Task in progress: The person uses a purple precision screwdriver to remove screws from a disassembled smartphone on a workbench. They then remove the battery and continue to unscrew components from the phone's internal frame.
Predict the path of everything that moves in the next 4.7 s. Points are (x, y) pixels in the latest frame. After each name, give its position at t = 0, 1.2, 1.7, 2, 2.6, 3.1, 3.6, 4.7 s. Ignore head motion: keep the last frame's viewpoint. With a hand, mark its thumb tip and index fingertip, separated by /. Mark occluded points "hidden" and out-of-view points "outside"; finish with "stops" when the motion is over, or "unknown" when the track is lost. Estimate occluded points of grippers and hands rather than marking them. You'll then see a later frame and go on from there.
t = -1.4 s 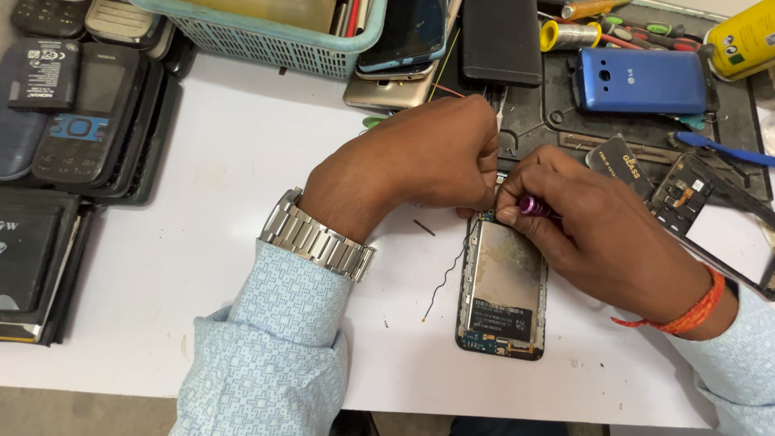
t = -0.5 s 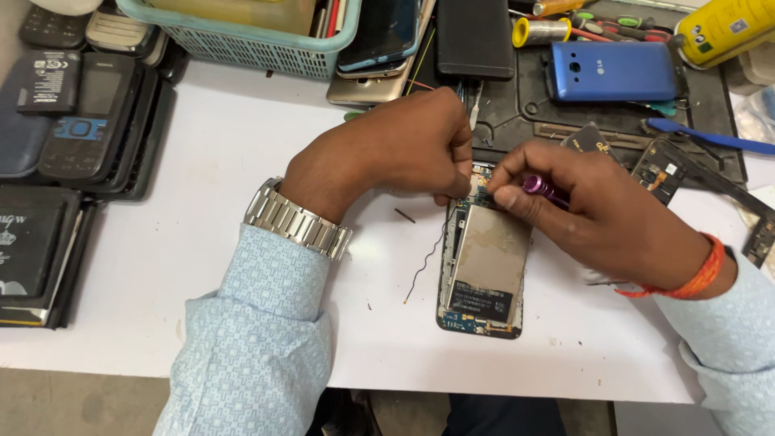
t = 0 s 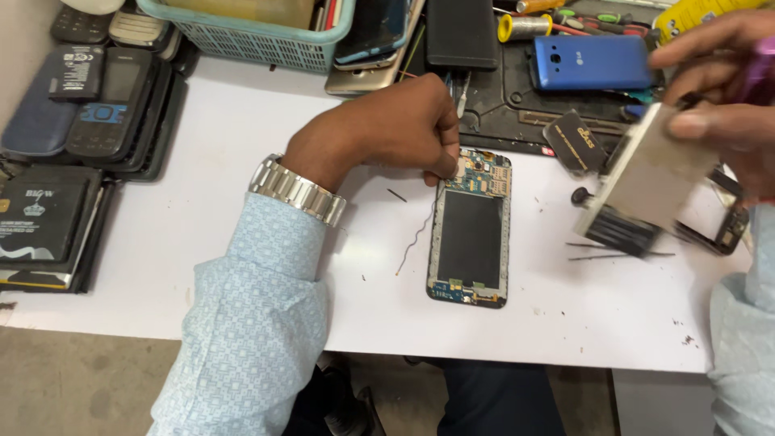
purple precision screwdriver: (758, 75) (484, 198) (490, 194) (491, 198) (488, 203) (487, 209) (485, 216) (476, 199)
silver phone battery with black label: (648, 182) hidden hidden hidden hidden hidden hidden (597, 184)
thin black antenna cable: (418, 233) (420, 219) (434, 202) hidden hidden hidden hidden hidden
left hand: (443, 170)/(438, 174) (420, 247)/(394, 240) (418, 213)/(407, 222) (413, 214)/(405, 218) (414, 208)/(406, 212) (415, 211)/(414, 210) (413, 211)/(413, 206) (442, 211)/(432, 203)
right hand: (645, 127)/(645, 68) (476, 194)/(454, 182) (478, 194)/(451, 180) (482, 198)/(452, 183) (483, 201)/(452, 185) (483, 204)/(452, 190) (482, 214)/(446, 195) (476, 201)/(442, 188)

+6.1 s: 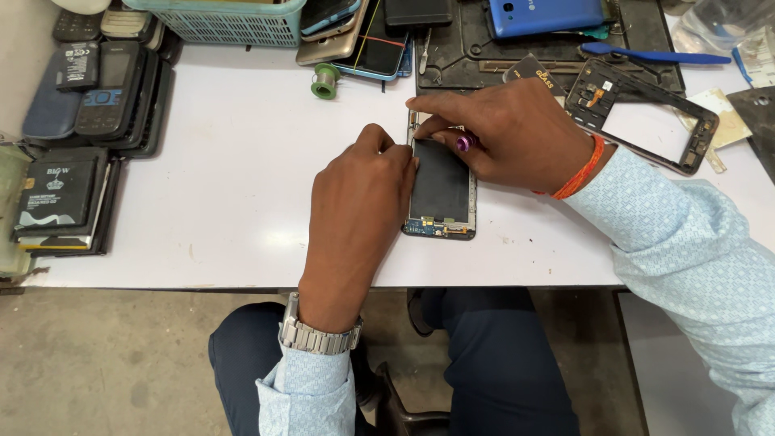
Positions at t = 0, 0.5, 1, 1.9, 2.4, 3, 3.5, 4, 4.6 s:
purple precision screwdriver: (466, 142) (451, 169) (471, 123) (458, 143) (463, 138) (468, 141) (463, 154) (460, 161) (456, 173)
left hand: (412, 161)/(401, 168) (412, 162)/(402, 156) (413, 162)/(398, 170) (414, 163)/(401, 171) (412, 161)/(399, 171) (413, 162)/(400, 172) (413, 167)/(403, 160) (403, 183)/(394, 169) (400, 179)/(394, 172)
right hand: (443, 136)/(414, 103) (449, 154)/(405, 114) (454, 120)/(415, 82) (459, 142)/(425, 130) (457, 138)/(421, 122) (462, 131)/(426, 119) (447, 144)/(406, 99) (451, 153)/(410, 105) (452, 161)/(406, 130)

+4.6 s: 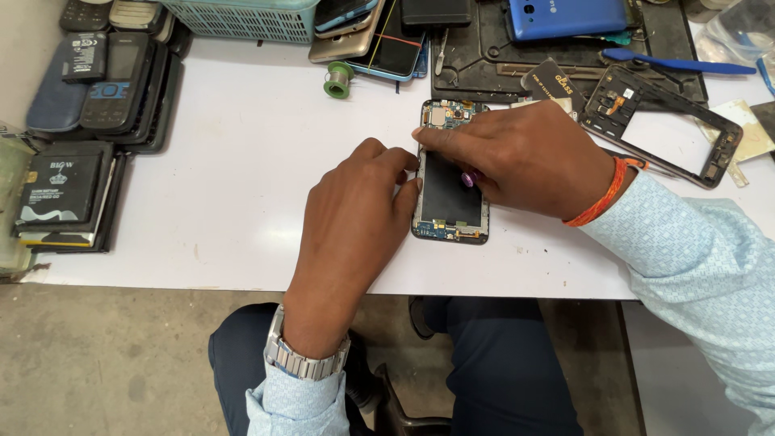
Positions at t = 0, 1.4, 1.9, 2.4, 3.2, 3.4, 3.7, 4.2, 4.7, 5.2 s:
purple precision screwdriver: (470, 178) (453, 171) (451, 171) (452, 171) (451, 170) (452, 171) (451, 172) (530, 93) (479, 109) (478, 110)
left hand: (413, 182)/(407, 175) (404, 154)/(399, 161) (408, 154)/(401, 163) (413, 163)/(405, 165) (430, 201)/(407, 153) (428, 200)/(410, 155) (434, 195)/(417, 156) (439, 202)/(420, 164) (444, 206)/(421, 172) (444, 203)/(421, 171)
right hand: (465, 165)/(421, 132) (452, 164)/(414, 138) (449, 159)/(408, 134) (449, 158)/(407, 136) (451, 159)/(413, 134) (449, 159)/(410, 133) (450, 157)/(412, 133) (495, 69)/(480, 81) (458, 133)/(451, 120) (454, 135)/(446, 125)

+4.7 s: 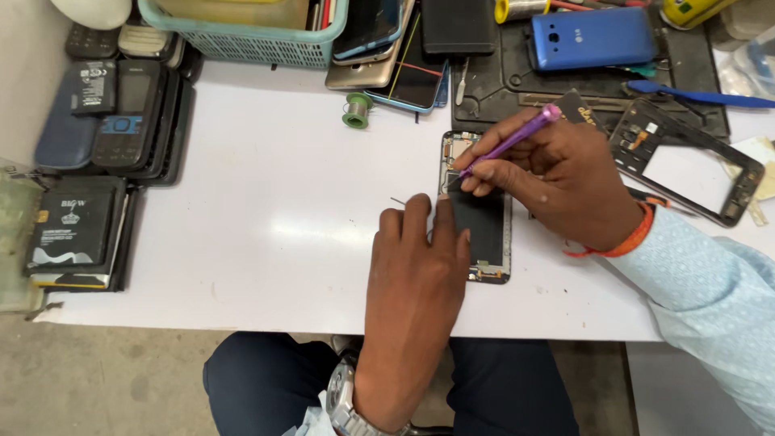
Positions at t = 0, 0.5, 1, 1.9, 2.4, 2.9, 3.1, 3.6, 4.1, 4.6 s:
purple precision screwdriver: (505, 144) (504, 146) (504, 147) (507, 151) (505, 153) (509, 150) (507, 154) (510, 155) (507, 159) (557, 99)
right hand: (483, 169)/(474, 153) (479, 170)/(470, 158) (478, 171)/(469, 157) (478, 171)/(473, 161) (478, 173)/(473, 162) (482, 171)/(476, 161) (483, 173)/(478, 164) (482, 175)/(478, 162) (481, 176)/(477, 165) (516, 134)/(513, 131)

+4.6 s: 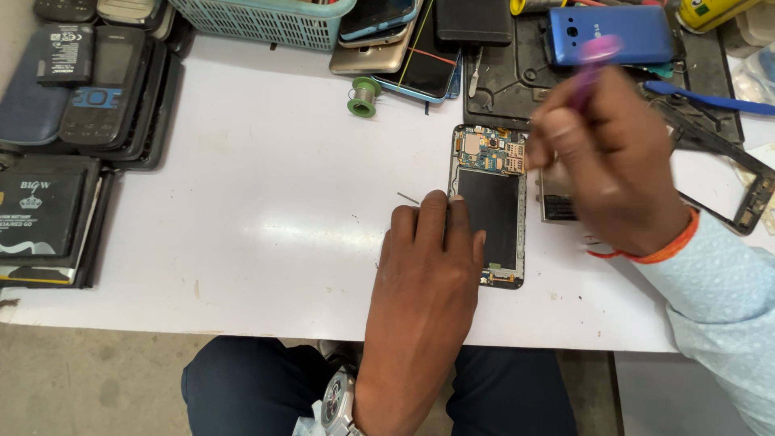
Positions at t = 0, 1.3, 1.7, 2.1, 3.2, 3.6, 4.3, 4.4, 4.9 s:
purple precision screwdriver: (584, 91) (495, 185) (483, 188) (477, 195) (480, 168) (476, 169) (510, 107) (510, 111) (522, 135)
left hand: (480, 243)/(456, 208) (481, 243)/(457, 208) (477, 243)/(454, 220) (460, 240)/(443, 225) (450, 232)/(441, 187) (458, 231)/(445, 196) (474, 251)/(448, 195) (475, 251)/(448, 195) (479, 260)/(449, 200)
right hand: (537, 127)/(533, 124) (486, 190)/(472, 158) (485, 198)/(464, 166) (492, 200)/(457, 174) (473, 176)/(457, 146) (472, 174)/(456, 151) (497, 123)/(479, 122) (490, 137)/(481, 126) (499, 150)/(502, 136)

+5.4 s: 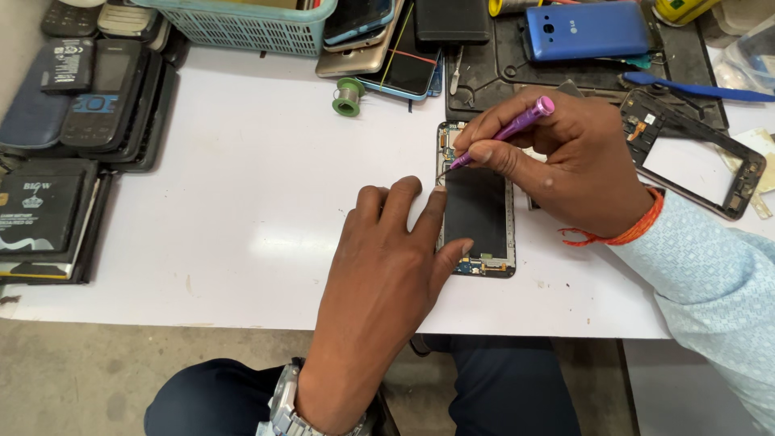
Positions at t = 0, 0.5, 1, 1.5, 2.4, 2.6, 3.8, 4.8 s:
purple precision screwdriver: (499, 136) (500, 139) (503, 135) (502, 137) (503, 139) (505, 139) (503, 141) (505, 154)
thin black antenna cable: (437, 179) (439, 182) (440, 182) (440, 183) (442, 203) stops
left hand: (469, 251)/(436, 193) (467, 251)/(435, 197) (466, 252)/(434, 198) (464, 252)/(434, 197) (476, 286)/(452, 267) stops
right hand: (479, 153)/(478, 140) (480, 154)/(481, 142) (479, 151)/(482, 137) (480, 152)/(481, 138) (480, 156)/(482, 142) (482, 155)/(484, 139) (478, 156)/(481, 145) (484, 169)/(486, 157)

